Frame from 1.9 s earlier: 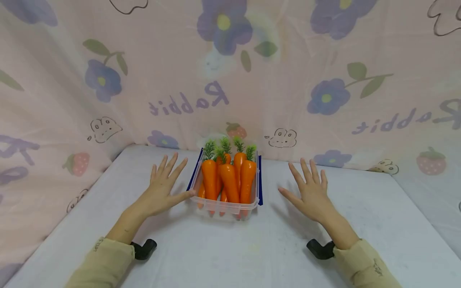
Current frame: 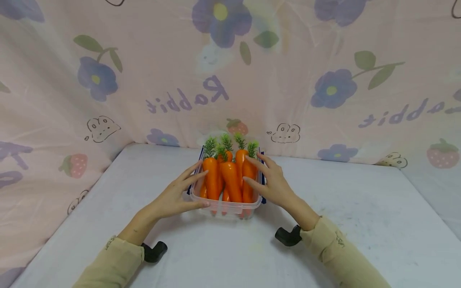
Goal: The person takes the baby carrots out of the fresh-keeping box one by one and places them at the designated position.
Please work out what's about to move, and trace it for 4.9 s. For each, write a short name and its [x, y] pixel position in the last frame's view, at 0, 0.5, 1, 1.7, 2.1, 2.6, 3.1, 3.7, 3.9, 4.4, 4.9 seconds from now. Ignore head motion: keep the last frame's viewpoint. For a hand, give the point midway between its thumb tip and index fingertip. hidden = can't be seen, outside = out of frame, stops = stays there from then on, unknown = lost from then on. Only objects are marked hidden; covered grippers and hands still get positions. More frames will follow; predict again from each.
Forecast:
orange toy carrot: [249, 176] [248, 176] [245, 176] [244, 173] [248, 164] [266, 155] [275, 159] [273, 175] [273, 179] stops
right hand: [247, 169] [244, 170] [237, 170] [237, 165] [244, 155] [265, 139] [275, 142] [272, 158] [271, 162] [272, 166] [272, 166]

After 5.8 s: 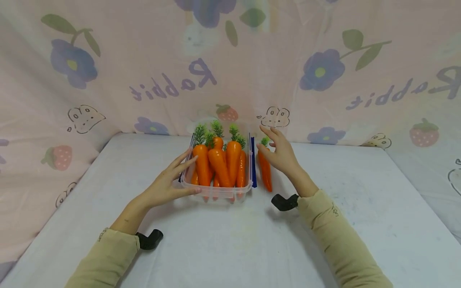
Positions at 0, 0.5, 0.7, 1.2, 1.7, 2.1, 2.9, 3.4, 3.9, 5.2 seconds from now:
orange toy carrot: [219, 166] [219, 166] [219, 166] [219, 166] [219, 166] [219, 165] [219, 164] [223, 156] [227, 148] [273, 151]
right hand: [262, 135] [253, 133] [246, 136] [231, 143] [219, 155] [214, 160] [214, 164] [217, 153] [224, 145] [271, 141]

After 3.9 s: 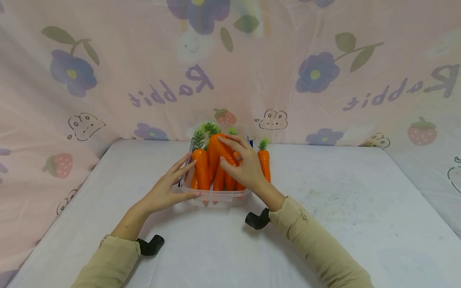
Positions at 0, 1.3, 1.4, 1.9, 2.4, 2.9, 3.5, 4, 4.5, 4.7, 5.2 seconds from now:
orange toy carrot: [224, 151] [270, 153] [272, 154] [280, 163] [278, 169] [276, 170] [284, 171] stops
right hand: [222, 148] [269, 144] [271, 145] [279, 151] [277, 159] [278, 158] [271, 147] [254, 140] [238, 141] [232, 143] [222, 148]

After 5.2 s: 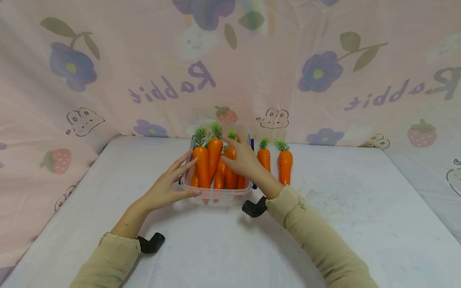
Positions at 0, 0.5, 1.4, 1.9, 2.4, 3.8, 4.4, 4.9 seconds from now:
orange toy carrot: [230, 165] [226, 166] [225, 161] [228, 153] [244, 143] [298, 160] [299, 169] [297, 170]
right hand: [223, 147] [221, 157] [217, 152] [224, 140] [240, 128] [297, 142] [298, 153] [296, 154]

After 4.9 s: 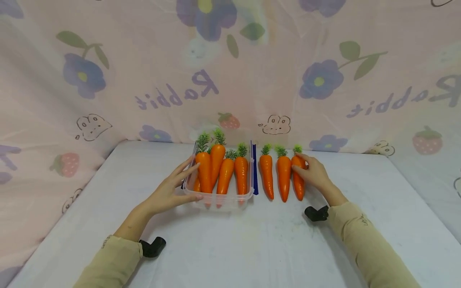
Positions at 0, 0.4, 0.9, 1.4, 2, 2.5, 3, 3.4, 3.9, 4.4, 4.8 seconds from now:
right hand: [298, 160] [299, 160] [302, 150] [288, 139] [261, 133] [243, 136] [227, 144] [213, 151] [203, 163] [199, 171] [197, 173]

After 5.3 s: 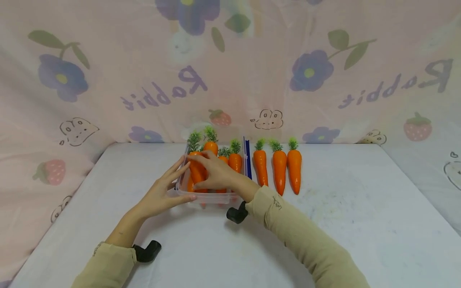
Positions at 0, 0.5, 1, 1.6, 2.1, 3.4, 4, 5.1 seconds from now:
orange toy carrot: [197, 170] [198, 171] [199, 164] [214, 151] [234, 143] [286, 154] [301, 161] [309, 169]
right hand: [190, 172] [191, 167] [196, 154] [212, 140] [229, 129] [283, 143] [300, 148] [309, 157]

